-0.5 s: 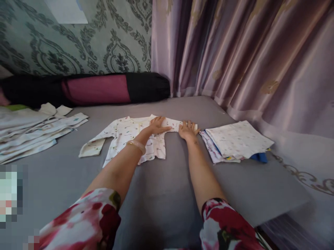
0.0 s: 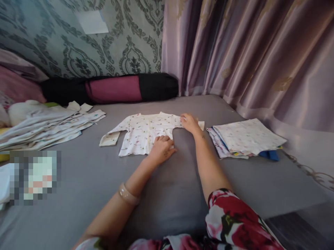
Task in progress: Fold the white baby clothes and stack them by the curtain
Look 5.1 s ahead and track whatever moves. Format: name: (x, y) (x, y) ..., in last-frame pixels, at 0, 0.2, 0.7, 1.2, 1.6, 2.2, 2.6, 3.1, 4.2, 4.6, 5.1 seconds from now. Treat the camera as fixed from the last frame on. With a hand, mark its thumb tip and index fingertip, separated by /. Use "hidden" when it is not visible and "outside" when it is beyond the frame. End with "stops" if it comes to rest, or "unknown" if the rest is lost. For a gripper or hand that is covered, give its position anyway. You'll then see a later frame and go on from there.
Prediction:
left hand: (175, 150)/(173, 146) (175, 152)/(172, 148) (173, 148)/(173, 150) (180, 149)/(181, 151) (176, 145)/(179, 145) (122, 132)/(125, 132) (126, 140)/(124, 144) (130, 145)/(120, 149) (126, 144)/(125, 142) (142, 149)/(145, 149) (146, 153)/(145, 150)
right hand: (182, 119)/(181, 117) (176, 126)/(172, 126) (177, 124)/(171, 126) (178, 123)/(172, 124) (176, 125)/(170, 124) (161, 125)/(166, 119) (162, 125)/(165, 119) (154, 140)/(156, 131) (151, 154)/(150, 149) (153, 150)/(150, 150) (151, 149)/(150, 151)

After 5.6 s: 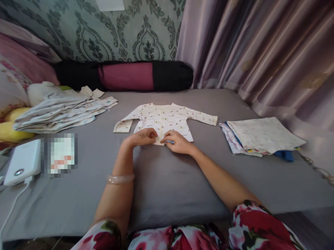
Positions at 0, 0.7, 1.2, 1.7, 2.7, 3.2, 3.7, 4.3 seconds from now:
left hand: (156, 141)/(157, 138) (170, 135)/(167, 126) (177, 135)/(176, 128) (180, 138)/(177, 127) (162, 127)/(159, 122) (126, 119)/(120, 119) (121, 117)/(122, 118) (100, 118)/(101, 117)
right hand: (167, 143)/(160, 144) (170, 118)/(172, 112) (174, 104)/(173, 105) (175, 105)/(173, 103) (154, 103)/(151, 104) (145, 112)/(142, 108) (145, 110)/(143, 107) (139, 112)/(141, 107)

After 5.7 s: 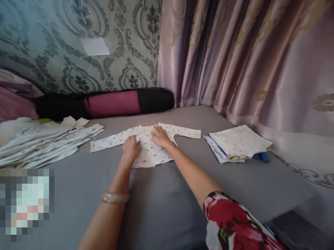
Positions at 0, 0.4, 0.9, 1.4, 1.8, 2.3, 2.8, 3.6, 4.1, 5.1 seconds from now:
left hand: (138, 141)/(136, 137) (157, 148)/(154, 142) (157, 147)/(156, 141) (161, 150)/(160, 145) (161, 140)/(159, 139) (171, 132)/(171, 127) (175, 135)/(172, 126) (172, 131)/(169, 122) (149, 128)/(148, 129) (148, 129)/(147, 128)
right hand: (151, 132)/(153, 127) (159, 143)/(159, 136) (160, 142)/(159, 134) (190, 128)/(188, 124) (195, 134)/(198, 129) (195, 131)/(198, 132) (193, 120)/(195, 120) (183, 119)/(185, 117) (167, 125)/(170, 119) (176, 126)/(173, 125)

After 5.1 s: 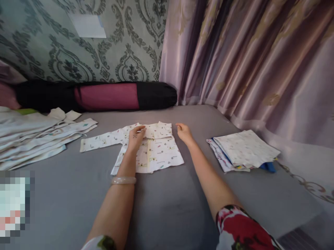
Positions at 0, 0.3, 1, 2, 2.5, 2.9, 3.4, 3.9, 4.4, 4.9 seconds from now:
left hand: (146, 129)/(146, 127) (146, 131)/(145, 129) (148, 132)/(149, 129) (170, 141)/(167, 133) (154, 137)/(149, 130) (154, 137)/(148, 130) (152, 143)/(145, 134) (167, 156)/(156, 145) (170, 154)/(163, 144) (173, 158)/(164, 145)
right hand: (178, 127)/(174, 125) (160, 130)/(165, 125) (169, 122)/(168, 125) (171, 124)/(171, 122) (156, 130)/(163, 124) (157, 131)/(163, 124) (156, 131)/(162, 124) (156, 130)/(161, 125) (160, 122)/(159, 123) (161, 123)/(158, 121)

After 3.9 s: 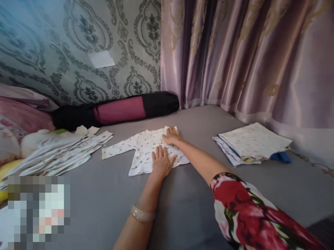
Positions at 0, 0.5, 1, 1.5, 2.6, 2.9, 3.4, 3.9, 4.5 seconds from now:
left hand: (175, 156)/(165, 148) (178, 154)/(171, 146) (181, 157)/(172, 146) (165, 149)/(163, 143) (162, 150)/(157, 144) (161, 150)/(158, 144) (161, 149)/(157, 144) (156, 149)/(152, 144) (163, 150)/(156, 144)
right hand: (163, 134)/(167, 129) (166, 126)/(165, 128) (167, 127)/(164, 126) (162, 132)/(164, 127) (163, 129)/(162, 130) (158, 130)/(157, 131) (158, 128)/(158, 129) (150, 136)/(151, 131) (163, 134)/(167, 128)

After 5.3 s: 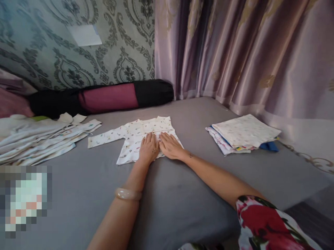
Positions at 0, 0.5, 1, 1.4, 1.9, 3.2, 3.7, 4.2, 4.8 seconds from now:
left hand: (158, 141)/(154, 135) (160, 142)/(156, 135) (158, 145)/(152, 137) (157, 145)/(151, 137) (144, 140)/(138, 134) (94, 140)/(90, 140) (97, 140)/(88, 146) unknown
right hand: (160, 143)/(160, 136) (164, 143)/(167, 134) (165, 143)/(168, 134) (164, 143)/(168, 134) (164, 143)/(167, 134) (133, 130)/(130, 130) (126, 131)/(128, 127) (126, 132)/(128, 127) (128, 127)/(128, 126)

